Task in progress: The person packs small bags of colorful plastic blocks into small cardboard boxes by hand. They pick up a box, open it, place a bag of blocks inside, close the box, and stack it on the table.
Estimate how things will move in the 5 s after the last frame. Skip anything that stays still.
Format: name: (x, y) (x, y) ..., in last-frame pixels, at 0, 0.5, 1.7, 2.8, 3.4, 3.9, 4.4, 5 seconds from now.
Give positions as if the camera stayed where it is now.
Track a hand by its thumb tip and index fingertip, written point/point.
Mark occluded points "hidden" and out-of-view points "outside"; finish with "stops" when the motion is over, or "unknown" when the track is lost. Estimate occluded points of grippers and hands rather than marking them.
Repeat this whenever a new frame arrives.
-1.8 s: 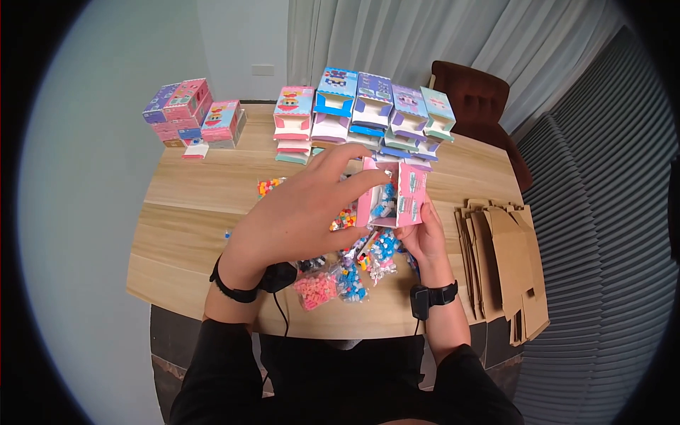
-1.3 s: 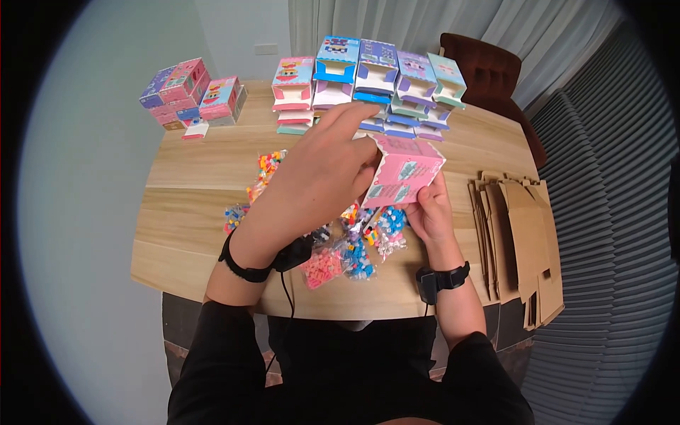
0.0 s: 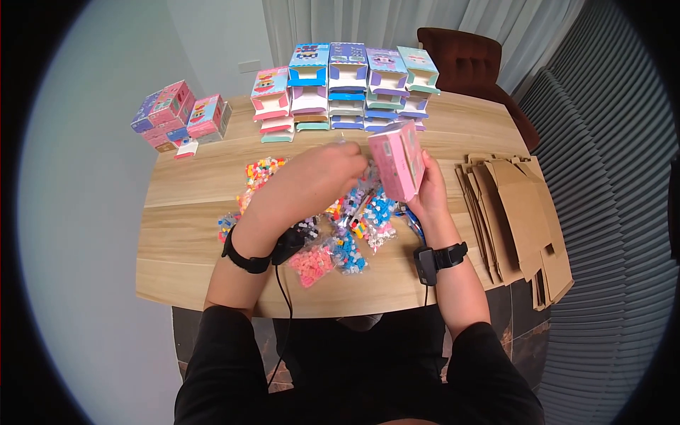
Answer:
pink cardboard box: (398, 161) (382, 170) (255, 74) (269, 74) stops
pink box with duck picture: (207, 115) (207, 115) (207, 115) (207, 115) (207, 115) (205, 111) (201, 129) (259, 296)
left hand: (355, 181)/(356, 171) (355, 154)/(345, 145) (239, 70)/(240, 82) (211, 109)/(211, 115) (217, 121)/(200, 115) (218, 120)/(190, 121) (202, 150)/(183, 145) (271, 323)/(239, 301)
right hand: (422, 152)/(407, 149) (420, 156)/(404, 151) (441, 150)/(414, 144) (444, 151)/(417, 144) (442, 150)/(417, 144) (441, 150)/(415, 145) (441, 151)/(415, 144) (339, 255)/(314, 229)

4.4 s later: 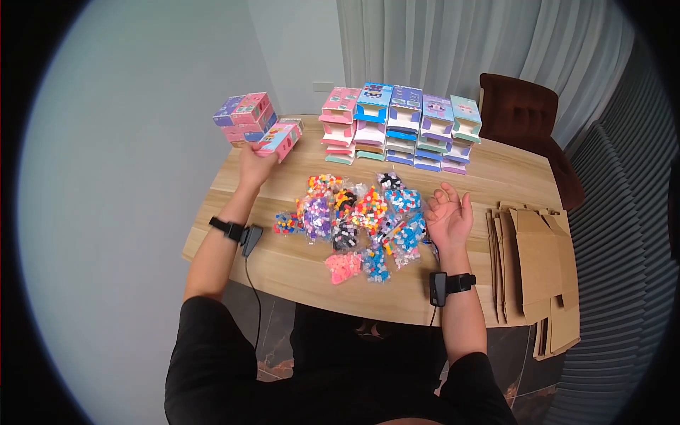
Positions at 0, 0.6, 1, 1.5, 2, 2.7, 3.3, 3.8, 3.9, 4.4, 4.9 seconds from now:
pink box with duck picture: (279, 139) (291, 262) (330, 272) (342, 285) (336, 306) (357, 287) (379, 274) (384, 282) (383, 284) (339, 294) (299, 250)
bag of purple and white blocks: hidden hidden (342, 272) hidden hidden (317, 283) (294, 256) (301, 255) stops
left hand: (276, 155)/(259, 147) (299, 293)/(283, 265) (306, 303)/(301, 272) (316, 292)/(314, 278) (322, 308)/(320, 295) (290, 275)/(293, 277) (277, 262)/(274, 254) (280, 258)/(279, 254) (280, 260)/(278, 255) (307, 305)/(306, 274) (279, 255)/(275, 246)
right hand: (468, 193)/(446, 184) (364, 253)/(351, 232) (391, 265)/(376, 251) (383, 296)/(392, 261) (372, 329)/(380, 291) (384, 297)/(393, 270) (404, 286)/(407, 265) (409, 293)/(412, 268) (410, 294)/(410, 270) (373, 300)/(378, 273) (391, 305)/(387, 284)

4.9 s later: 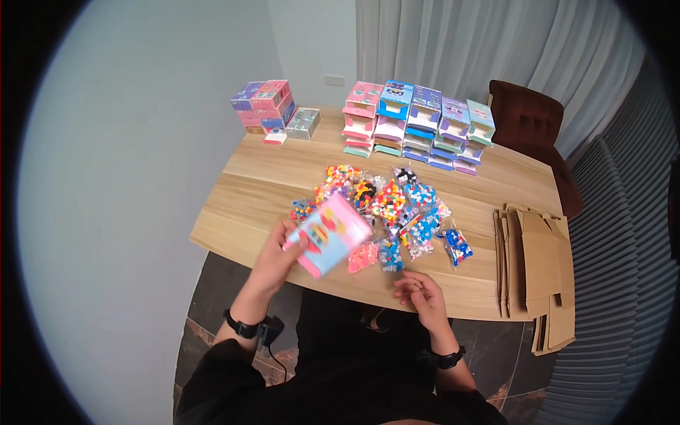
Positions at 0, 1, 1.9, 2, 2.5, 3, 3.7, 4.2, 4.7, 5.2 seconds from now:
pink box with duck picture: (329, 235) (329, 135) stops
gray cardboard box: (303, 122) (303, 122) (303, 122) (303, 122) (304, 120) (307, 124) (292, 136) (333, 220) (408, 282) (411, 289)
left hand: (305, 239)/(300, 231) (324, 134)/(316, 137) (309, 139)/(304, 135) (305, 136)/(299, 130) (312, 129)/(285, 122) (314, 133)/(285, 123) (292, 147)/(272, 141) (317, 259)/(298, 227) (337, 235)/(338, 218) (329, 138)/(309, 133)
right hand: (410, 293)/(405, 273) (404, 298)/(401, 287) (405, 296)/(401, 287) (404, 295)/(401, 286) (405, 295)/(402, 284) (406, 295)/(403, 283) (406, 296)/(401, 284) (406, 295)/(402, 282) (426, 283)/(418, 266) (433, 279)/(417, 269)

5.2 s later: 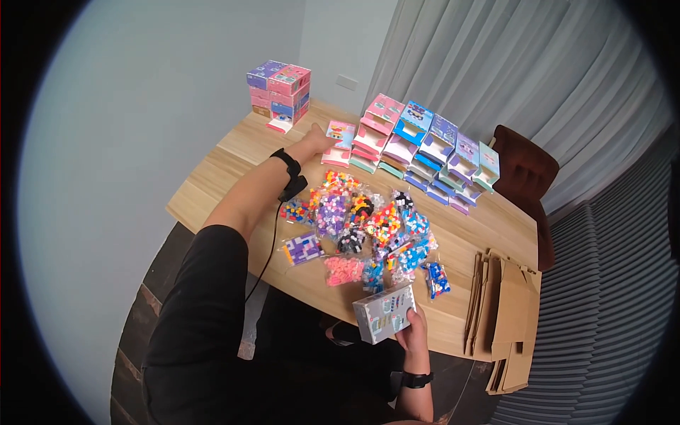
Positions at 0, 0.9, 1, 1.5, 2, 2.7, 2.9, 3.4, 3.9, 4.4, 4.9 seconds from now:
gray cardboard box: (386, 312) (396, 299) (393, 300) (387, 314) (390, 307) (369, 311) (366, 314) (396, 307) (379, 311) (369, 312) (329, 206)
bag of lilac, blue and pink blocks: hidden hidden hidden hidden hidden hidden hidden (300, 235) (293, 200) stops
left hand: (336, 141)/(316, 130) (341, 257)/(346, 239) (356, 294)/(362, 271) (350, 316)/(358, 299) (345, 301)/(359, 272) (342, 308)/(347, 291) (340, 313)/(344, 303) (279, 233)/(277, 235) (279, 210)/(275, 196) (309, 264)/(310, 242) (303, 202)/(306, 197)
right hand: (413, 309)/(397, 295) (414, 312)/(415, 288) (408, 316)/(413, 290) (396, 326)/(408, 301) (409, 317)/(400, 298) (384, 334)/(395, 300) (382, 331)/(391, 302) (417, 318)/(412, 303) (401, 320)/(395, 304) (392, 318)/(392, 300) (383, 311)/(380, 295)

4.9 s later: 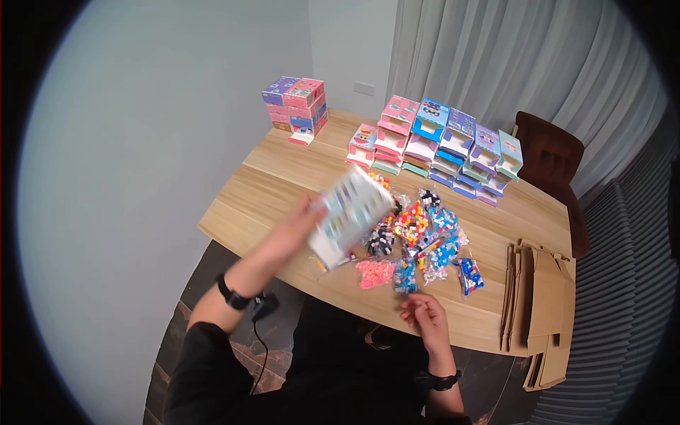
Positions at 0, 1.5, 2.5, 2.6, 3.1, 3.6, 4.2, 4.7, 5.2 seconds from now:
gray cardboard box: (352, 210) (368, 135) stops
pink box with duck picture: (304, 91) (304, 91) (314, 87) (313, 82) (365, 217) (400, 296) (400, 311) (401, 307) (390, 312)
left hand: (327, 208)/(330, 203) (339, 122)/(339, 114) (303, 102)/(307, 92) (298, 100)/(301, 87) (334, 238)/(334, 212) (378, 320)/(385, 284) (373, 303)/(376, 290) (368, 301)/(382, 298) (364, 310)/(369, 306)
right hand: (415, 310)/(411, 295) (411, 312)/(408, 300) (412, 313)/(408, 301) (411, 312)/(408, 301) (409, 314)/(408, 296) (399, 320)/(406, 295) (413, 323)/(418, 299) (424, 314)/(422, 294) (405, 321)/(412, 300)

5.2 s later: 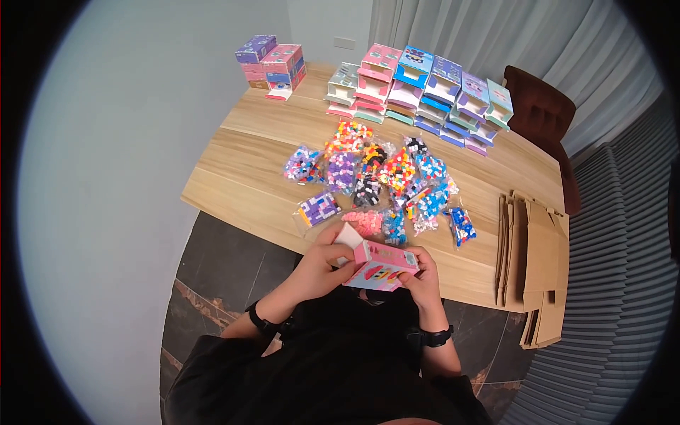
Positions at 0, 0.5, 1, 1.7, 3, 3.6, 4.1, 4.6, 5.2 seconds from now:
pink box with duck picture: (379, 266) (406, 243) (406, 241) (390, 255) (335, 68) (343, 70) stops
bag of yellow, black and red blocks: hidden (326, 175) (337, 159) (326, 164) stops
left hand: (353, 265)/(357, 260) (300, 177)/(300, 174) (331, 172)/(324, 153) (355, 213)/(360, 203) (326, 66)/(326, 72) (334, 63)/(331, 71) (293, 82)/(289, 83) (279, 58)/(282, 69) (277, 60)/(280, 69)
right hand: (397, 274)/(403, 252) (432, 251)/(418, 241) (433, 252)/(417, 236) (423, 258)/(407, 243) (418, 262)/(404, 252) (412, 260)/(403, 252) stops

